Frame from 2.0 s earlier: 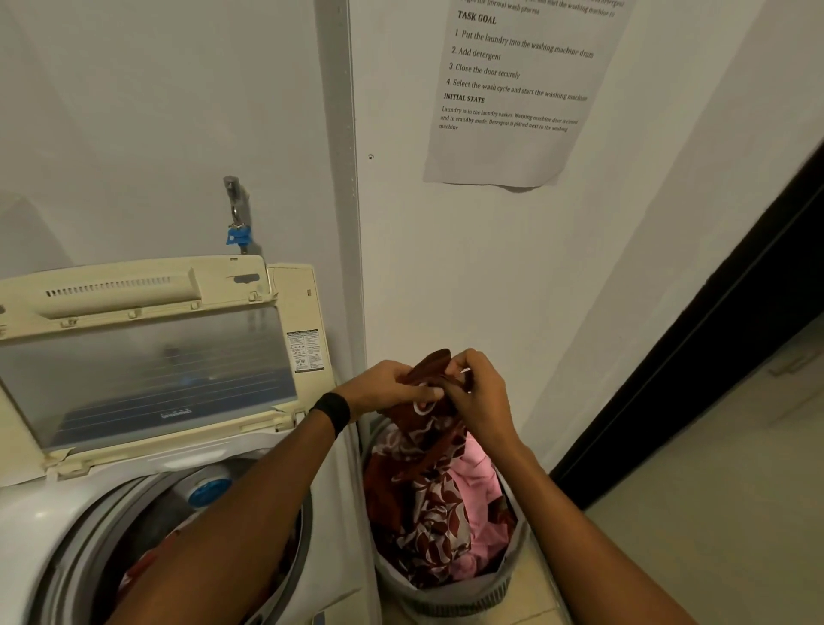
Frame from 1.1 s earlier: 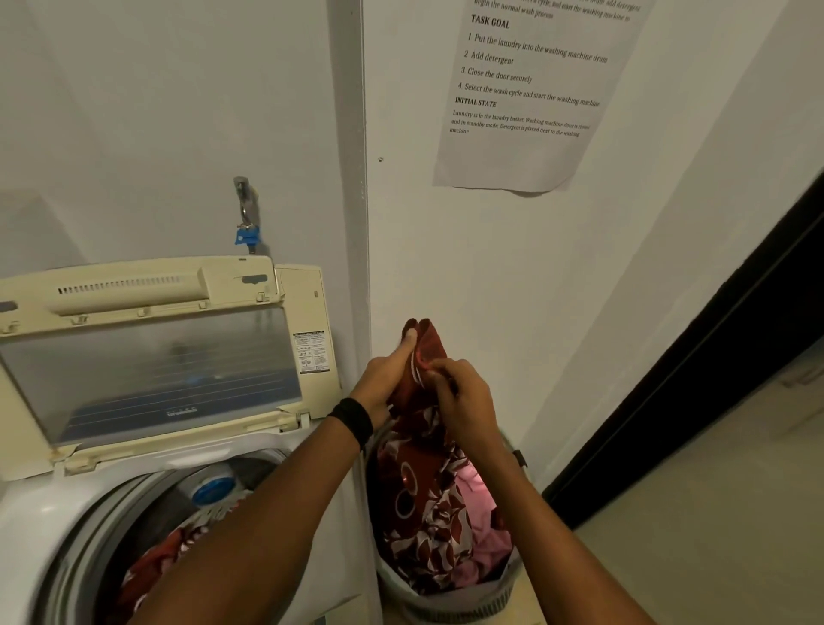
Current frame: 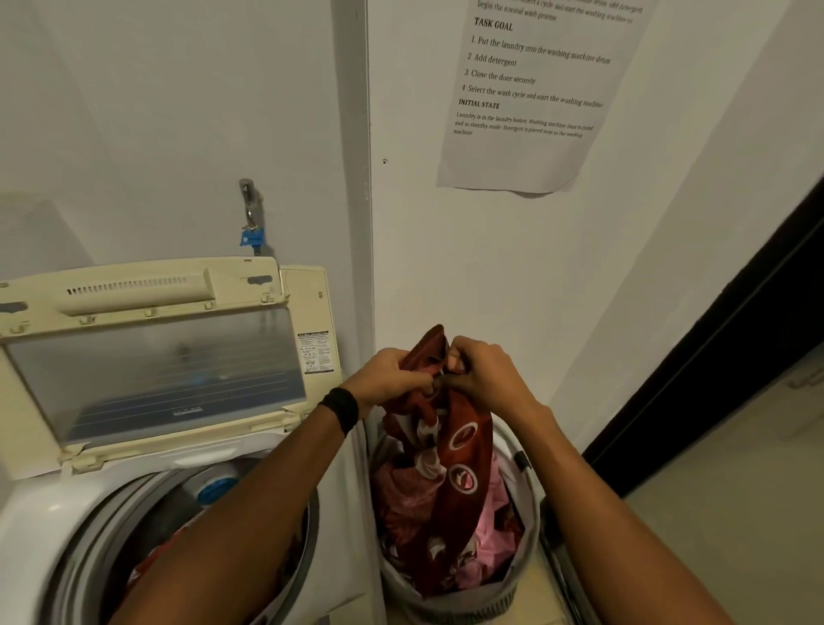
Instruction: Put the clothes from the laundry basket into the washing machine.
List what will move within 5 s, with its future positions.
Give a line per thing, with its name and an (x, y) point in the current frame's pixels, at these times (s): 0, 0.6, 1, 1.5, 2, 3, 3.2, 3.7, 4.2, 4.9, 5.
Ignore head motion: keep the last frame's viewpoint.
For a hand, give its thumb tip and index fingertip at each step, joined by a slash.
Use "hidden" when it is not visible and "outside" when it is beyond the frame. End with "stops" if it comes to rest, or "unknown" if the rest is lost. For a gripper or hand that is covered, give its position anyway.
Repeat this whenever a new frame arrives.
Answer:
red leaf-patterned curtain: (435, 464) (447, 455) (439, 466) (429, 466) (445, 462) (430, 454) (436, 456) (428, 466) (459, 405) (463, 451) (463, 449)
left hand: (436, 381)/(429, 382) (419, 335)/(404, 357) (425, 349)/(430, 361) (423, 353)/(416, 358) (437, 355)/(429, 354) (437, 357)/(416, 345) (455, 356)/(444, 345) (464, 363)/(438, 340) (484, 291)/(472, 278) (472, 386)/(447, 329) (472, 367)/(438, 324)
right hand: (438, 382)/(456, 370) (485, 338)/(511, 363) (435, 373)/(430, 361) (442, 431)/(424, 385) (459, 389)/(439, 381) (502, 347)/(511, 344) (467, 327)/(470, 340) (450, 363)/(448, 336) (419, 441)/(431, 416) (456, 349)/(461, 323) (451, 357)/(442, 317)

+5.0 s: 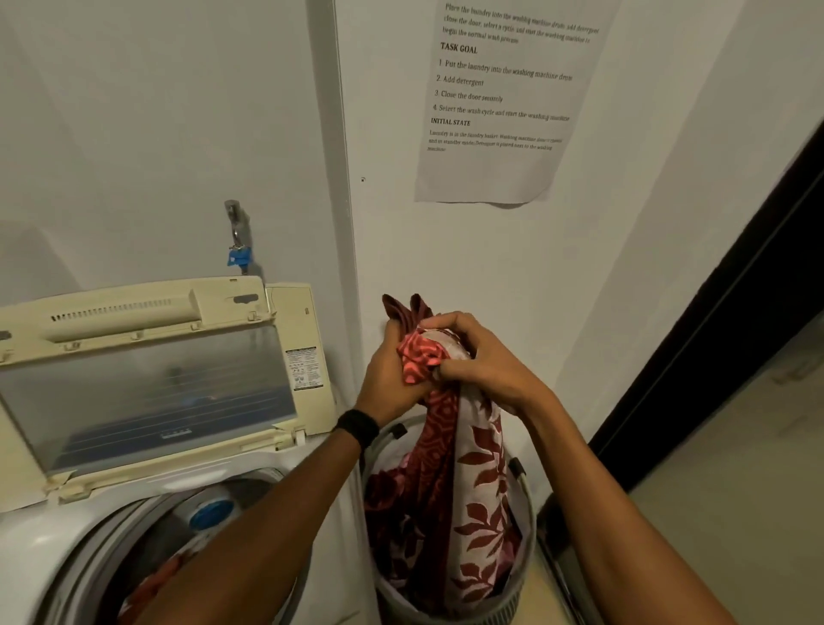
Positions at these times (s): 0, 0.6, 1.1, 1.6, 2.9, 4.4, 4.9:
red leaf-patterned curtain: (451, 457) (451, 421) (439, 423) (437, 395) (440, 406) (449, 413) (464, 410)
left hand: (457, 376)/(422, 335) (416, 333)/(386, 296) (465, 370)/(423, 318) (445, 327)/(406, 295) (441, 327)/(413, 307) (441, 337)/(403, 313) (465, 361)/(456, 331)
right hand: (435, 367)/(424, 328) (478, 380)/(474, 368) (441, 333)/(442, 316) (427, 442)/(431, 428) (430, 454)/(447, 411) (487, 386)/(488, 381) (475, 321)/(503, 300)

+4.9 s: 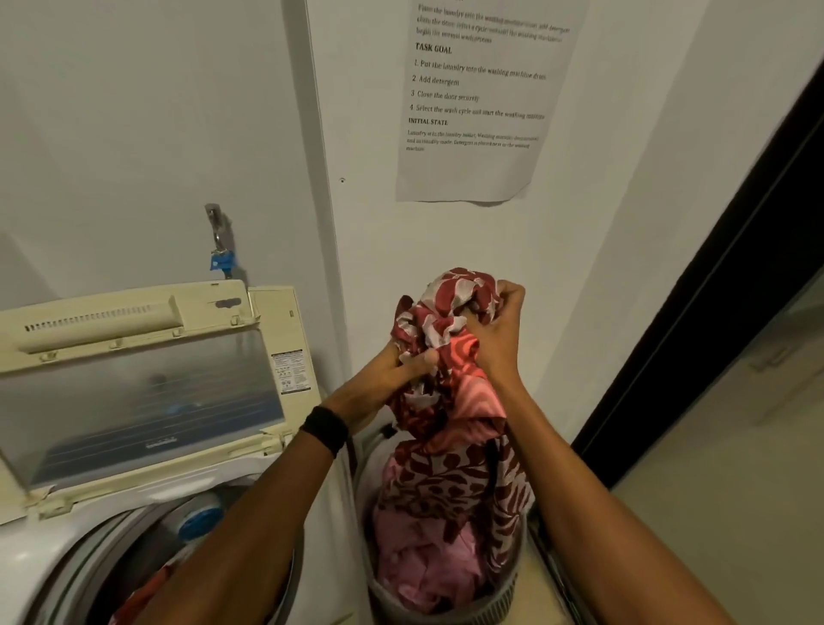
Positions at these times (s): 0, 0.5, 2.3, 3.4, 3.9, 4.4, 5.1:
red leaf-patterned curtain: (451, 406) (431, 400) (142, 510) (200, 605) (213, 616) (209, 603) (209, 603)
left hand: (449, 358)/(441, 329) (426, 323)/(414, 311) (139, 481)/(59, 464) outside/(155, 624) (212, 604)/(187, 537) (208, 528)/(201, 488) (402, 442)/(401, 423)
right hand: (459, 318)/(486, 297) (436, 373)/(465, 323) (156, 385)/(167, 389) (221, 564)/(241, 532) (240, 589)/(250, 567) (196, 550)/(218, 485) (431, 449)/(437, 426)

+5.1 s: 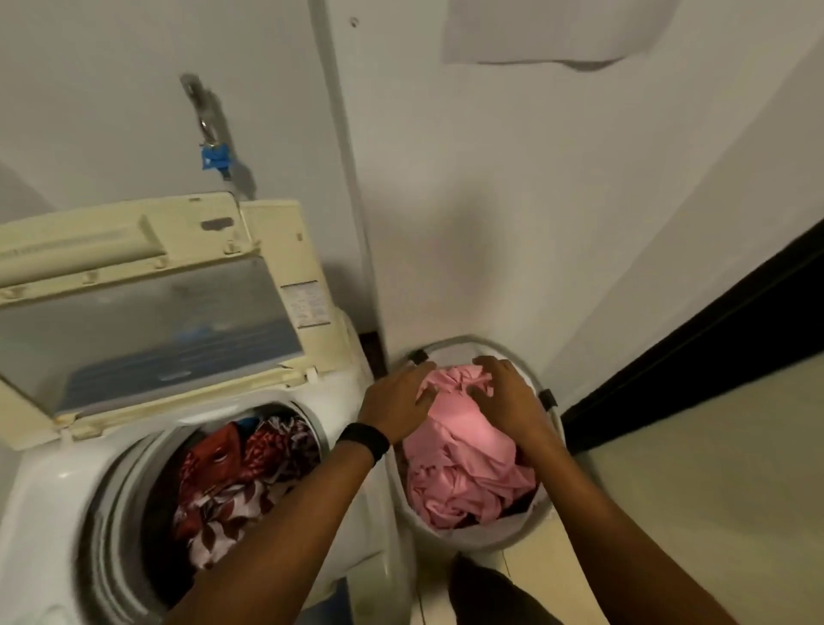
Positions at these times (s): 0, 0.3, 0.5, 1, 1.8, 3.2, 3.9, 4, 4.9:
pink eyelet curtain: (461, 451) (461, 451) (469, 433) (472, 439) (486, 447) (492, 466) (500, 453) (497, 448) (487, 447)
left hand: (435, 385)/(434, 361) (437, 418)/(439, 407) (444, 448)/(433, 425) (461, 431)/(442, 423) (453, 461)/(405, 453) (450, 400)/(433, 381) (416, 358)/(404, 345) (400, 356)/(395, 354) (401, 352)/(417, 363)
right hand: (468, 390)/(474, 364) (488, 433)/(494, 399) (486, 450)/(487, 427) (484, 474)/(486, 475) (515, 421)/(512, 413) (486, 386)/(469, 373) (458, 372)/(466, 371) (464, 364)/(488, 370) (472, 338)/(485, 355)

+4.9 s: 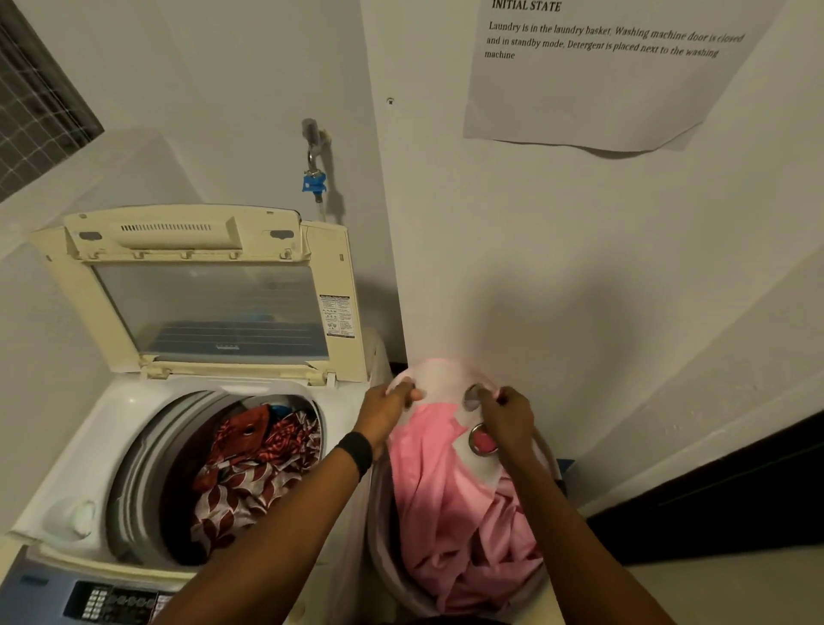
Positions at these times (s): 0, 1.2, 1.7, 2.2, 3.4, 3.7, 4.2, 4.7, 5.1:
pink eyelet curtain: (457, 500) (465, 513) (462, 494) (454, 521) (454, 496) (462, 488) (458, 482) (456, 502) (455, 494)
left hand: (408, 382)/(420, 397) (442, 406)/(435, 421) (410, 374)/(408, 390) (421, 379)/(428, 391) (414, 381)/(399, 392) (420, 359)/(419, 373) (418, 375)/(411, 390) (437, 371)/(436, 388) (400, 362)/(409, 370)
right hand: (481, 390)/(488, 410) (435, 403)/(458, 404) (471, 384)/(486, 403) (412, 418)/(424, 389) (474, 427)/(484, 427) (450, 362)/(467, 373) (491, 346)/(499, 377) (430, 417)/(431, 394) (434, 461)/(444, 430)

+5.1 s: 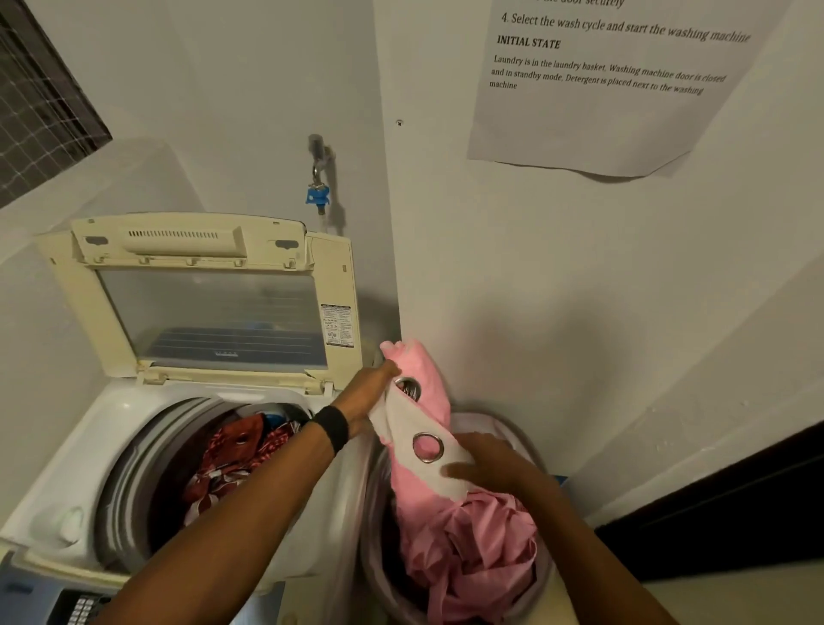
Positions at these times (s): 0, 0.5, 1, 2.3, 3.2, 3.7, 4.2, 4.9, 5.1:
pink eyelet curtain: (451, 505) (456, 502) (457, 481) (437, 458) (439, 467) (468, 444) (457, 472) (461, 440) (464, 458)
left hand: (398, 371)/(407, 380) (420, 401)/(420, 415) (416, 379)/(405, 389) (433, 334)/(428, 347) (439, 357)/(430, 333) (401, 353)/(380, 341) (442, 361)/(417, 347) (424, 365)/(424, 359) (462, 406)/(440, 367)
right hand: (430, 471)/(440, 440) (428, 414)/(432, 397) (482, 406)/(493, 411) (405, 502)/(414, 459) (415, 411)/(438, 384) (467, 398)/(483, 369) (422, 408)/(436, 345) (467, 353)/(474, 344) (446, 369)/(454, 351)

